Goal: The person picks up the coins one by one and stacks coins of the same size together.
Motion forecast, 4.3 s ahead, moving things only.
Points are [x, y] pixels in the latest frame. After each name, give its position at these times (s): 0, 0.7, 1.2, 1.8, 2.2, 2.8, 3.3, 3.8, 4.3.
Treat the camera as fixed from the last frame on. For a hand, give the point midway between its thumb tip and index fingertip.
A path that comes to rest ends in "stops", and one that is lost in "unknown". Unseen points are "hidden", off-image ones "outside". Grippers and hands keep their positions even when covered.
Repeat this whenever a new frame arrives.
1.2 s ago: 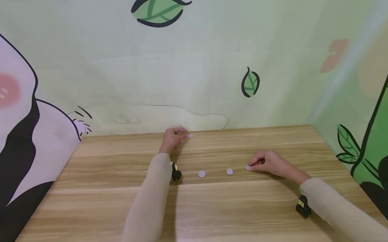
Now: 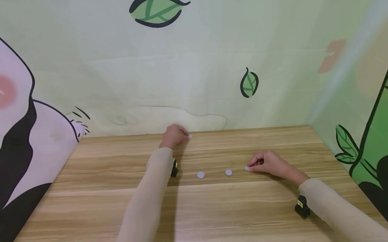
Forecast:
small silver coin: [190, 136] [191, 136] [191, 136] [193, 137] [191, 133] [190, 134] [190, 137] [192, 139] [199, 140]
left hand: [188, 136] [189, 135] [190, 134] [191, 135] [190, 133] [188, 133] [189, 136] [190, 139] [197, 139]

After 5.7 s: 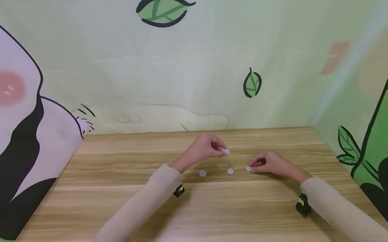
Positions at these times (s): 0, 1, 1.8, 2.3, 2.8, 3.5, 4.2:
small silver coin: [226, 151] [238, 157] [247, 163] [249, 166] stops
left hand: [222, 150] [233, 155] [241, 161] [242, 164] [243, 165] stops

